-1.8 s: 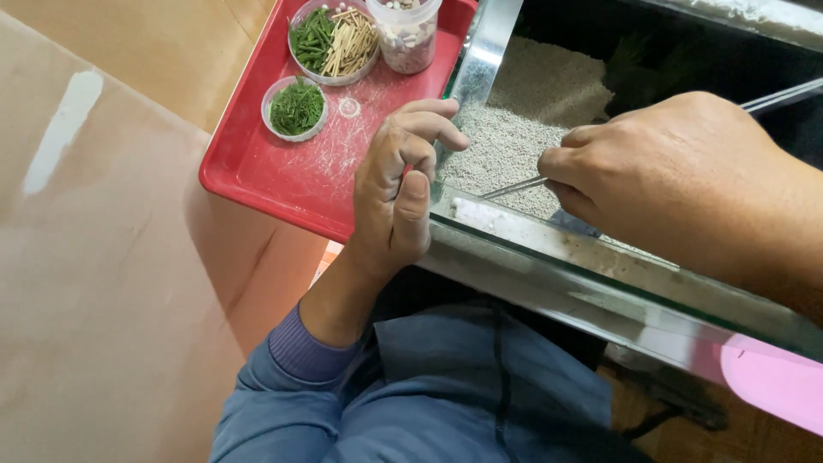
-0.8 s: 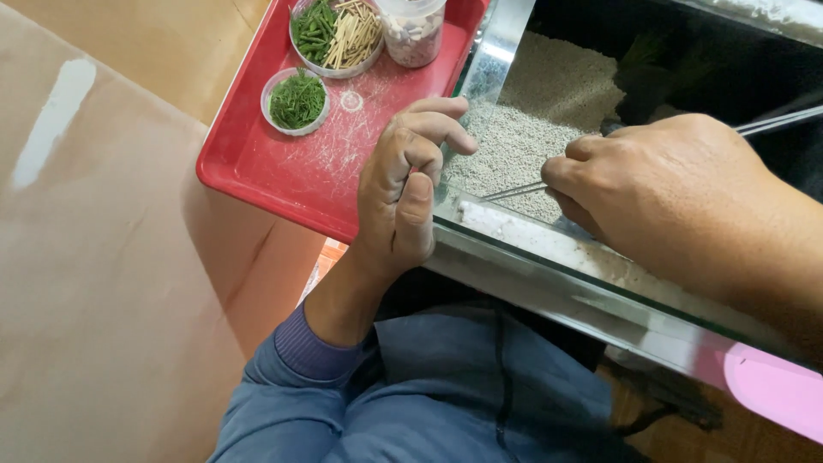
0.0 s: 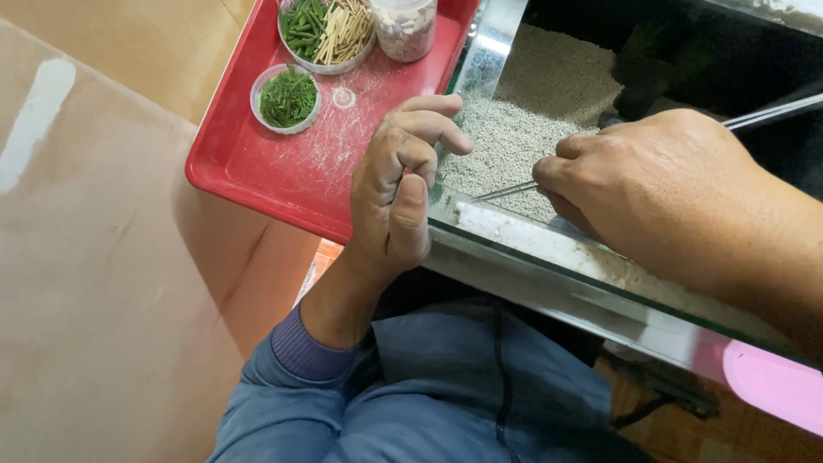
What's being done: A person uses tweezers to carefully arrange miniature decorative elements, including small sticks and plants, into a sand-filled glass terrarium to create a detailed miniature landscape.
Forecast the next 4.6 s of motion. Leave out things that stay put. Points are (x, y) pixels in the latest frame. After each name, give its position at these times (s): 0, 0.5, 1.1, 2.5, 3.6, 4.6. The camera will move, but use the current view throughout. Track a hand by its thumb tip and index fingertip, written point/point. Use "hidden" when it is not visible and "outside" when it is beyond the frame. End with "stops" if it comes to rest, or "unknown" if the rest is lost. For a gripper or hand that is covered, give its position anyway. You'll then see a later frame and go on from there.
right hand: (560, 190)/(591, 200) (552, 189)/(588, 200) (559, 196)/(587, 199) (556, 193)/(581, 201) (562, 196)/(580, 205) (536, 194)/(569, 196)

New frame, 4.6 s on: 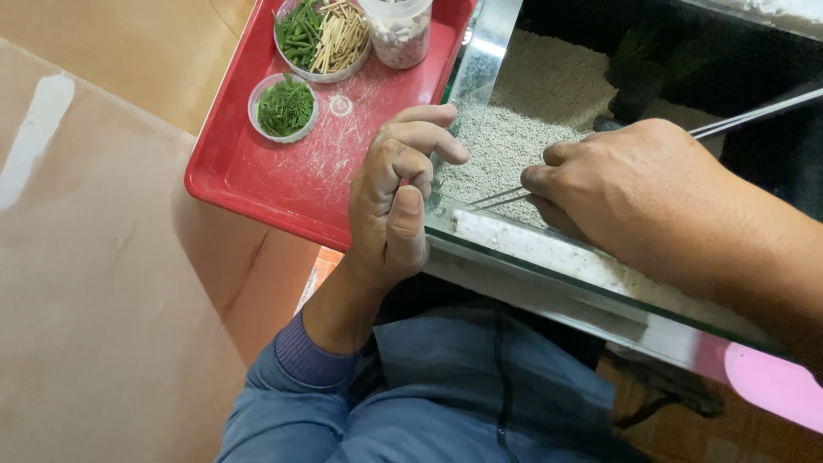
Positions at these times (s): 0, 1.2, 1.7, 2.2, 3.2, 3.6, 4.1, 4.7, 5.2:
long metal tweezers: (516, 193) (526, 190) (526, 193) (524, 193) (543, 192) (549, 189) (546, 193) stops
right hand: (532, 198)/(565, 200) (561, 196)/(585, 203) (572, 200)/(586, 204) (563, 199)/(581, 206) (580, 200)/(606, 207) (592, 202)/(618, 208) (605, 204)/(606, 207) (609, 203)/(612, 215) (608, 206)/(610, 214)

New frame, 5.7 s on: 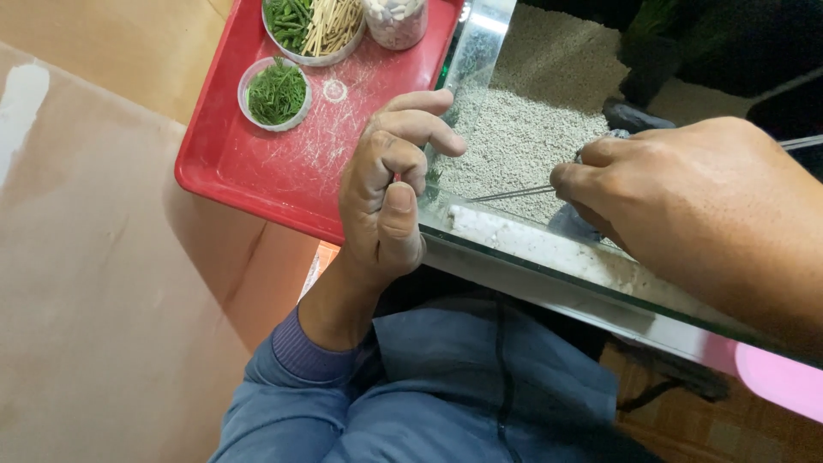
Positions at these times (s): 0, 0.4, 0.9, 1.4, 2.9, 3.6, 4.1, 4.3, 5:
long metal tweezers: (541, 189) (540, 187) (552, 186) (549, 187) (542, 192) (548, 185) (543, 181) (540, 185) (572, 171)
right hand: (611, 199)/(611, 210) (612, 199)/(604, 205) (620, 200)/(622, 211) (623, 198)/(623, 213) (586, 194)/(616, 215) (586, 189)/(618, 207) (577, 188)/(615, 205) (570, 188)/(610, 209) (594, 177)/(610, 176)

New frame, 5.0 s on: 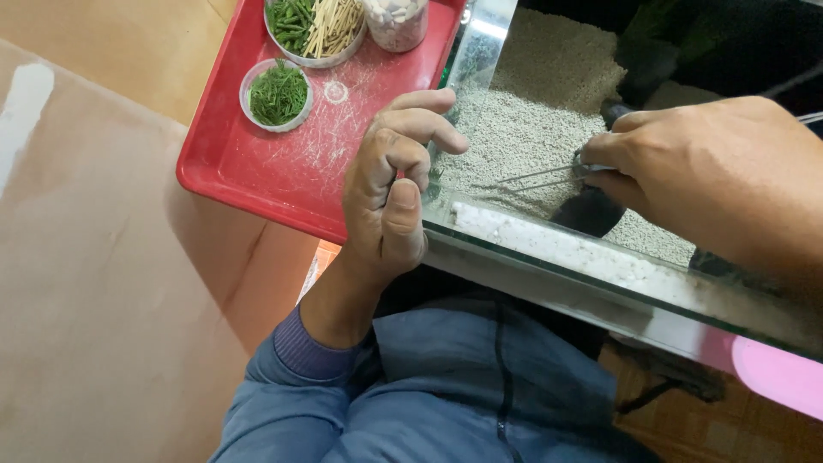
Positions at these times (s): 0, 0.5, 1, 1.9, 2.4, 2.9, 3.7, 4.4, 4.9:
long metal tweezers: (571, 171) (584, 175) (610, 164) (635, 155) (608, 154) (599, 157) (599, 158) (617, 151) (607, 157)
left hand: (403, 183)/(422, 190) (408, 182)/(426, 188) (408, 183)/(426, 189) (408, 183)/(425, 194) (412, 187)/(429, 194) (411, 186)/(427, 192) (408, 189)/(429, 192) (277, 3)/(284, 3) (315, 2)/(320, 9)
right hand: (593, 177)/(609, 176) (621, 176)/(611, 155) (641, 154)/(630, 145) (666, 160)/(658, 139) (624, 155)/(627, 132) (629, 159)/(627, 139) (617, 166)/(620, 137) (645, 161)/(636, 133) (635, 168)/(624, 132)

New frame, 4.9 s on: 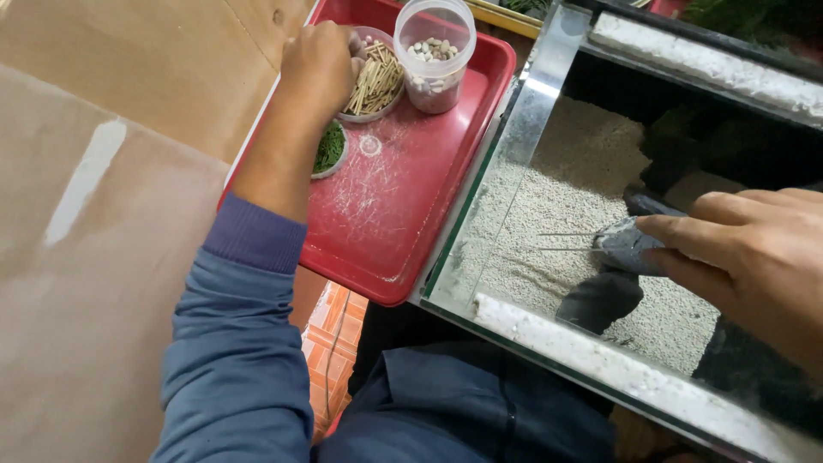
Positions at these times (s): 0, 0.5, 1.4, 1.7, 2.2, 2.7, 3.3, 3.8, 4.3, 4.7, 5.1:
long metal tweezers: (624, 240) (634, 231) (638, 223) (649, 216) (723, 217) (702, 238) (697, 239) (588, 243) (571, 247) (565, 248) (564, 248)
tiny green plant sprig: hidden hidden hidden hidden hidden (583, 245) (547, 214) (497, 248) hidden hidden hidden
left hand: (357, 60)/(361, 66) (383, 69)/(362, 44) (363, 41)/(369, 44) (376, 61)/(385, 61) (526, 222)/(525, 210) (583, 247)/(580, 234) (579, 244)/(586, 181) (552, 244)/(564, 174) (549, 239)/(562, 174) (553, 243)/(565, 178) (552, 246)/(567, 180)
right hand: (650, 256)/(643, 218) (651, 241)/(648, 210) (645, 239)/(646, 206) (656, 232)/(654, 202) (762, 237)/(741, 215) (730, 260)/(716, 227) (734, 254)/(724, 232) (621, 249)/(646, 251) (596, 256)/(612, 250) stops

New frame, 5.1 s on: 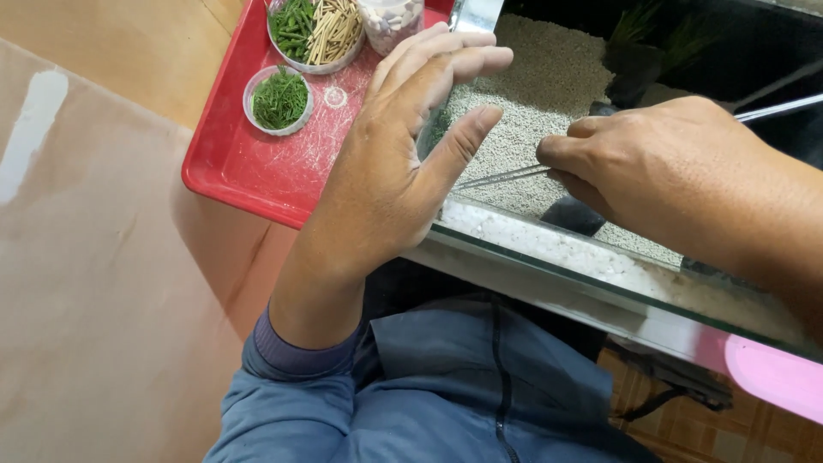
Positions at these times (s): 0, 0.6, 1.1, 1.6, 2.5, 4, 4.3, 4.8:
long metal tweezers: (530, 170) (530, 172) (530, 174) (529, 174) (531, 172) (632, 106) (628, 116) (537, 171)
left hand: (494, 114)/(508, 56) (496, 118)/(511, 62) (498, 117)/(513, 65) (499, 113)/(514, 61) (501, 116)/(515, 64) (520, 97)/(506, 100) (522, 90)/(505, 41) (494, 80)/(495, 42)
right hand: (558, 175)/(570, 167) (558, 176)/(585, 179) (561, 178)/(590, 184) (563, 175)/(591, 186) (576, 173)/(603, 188) (667, 120)/(655, 85) (655, 118)/(646, 107) (571, 180)/(601, 187)

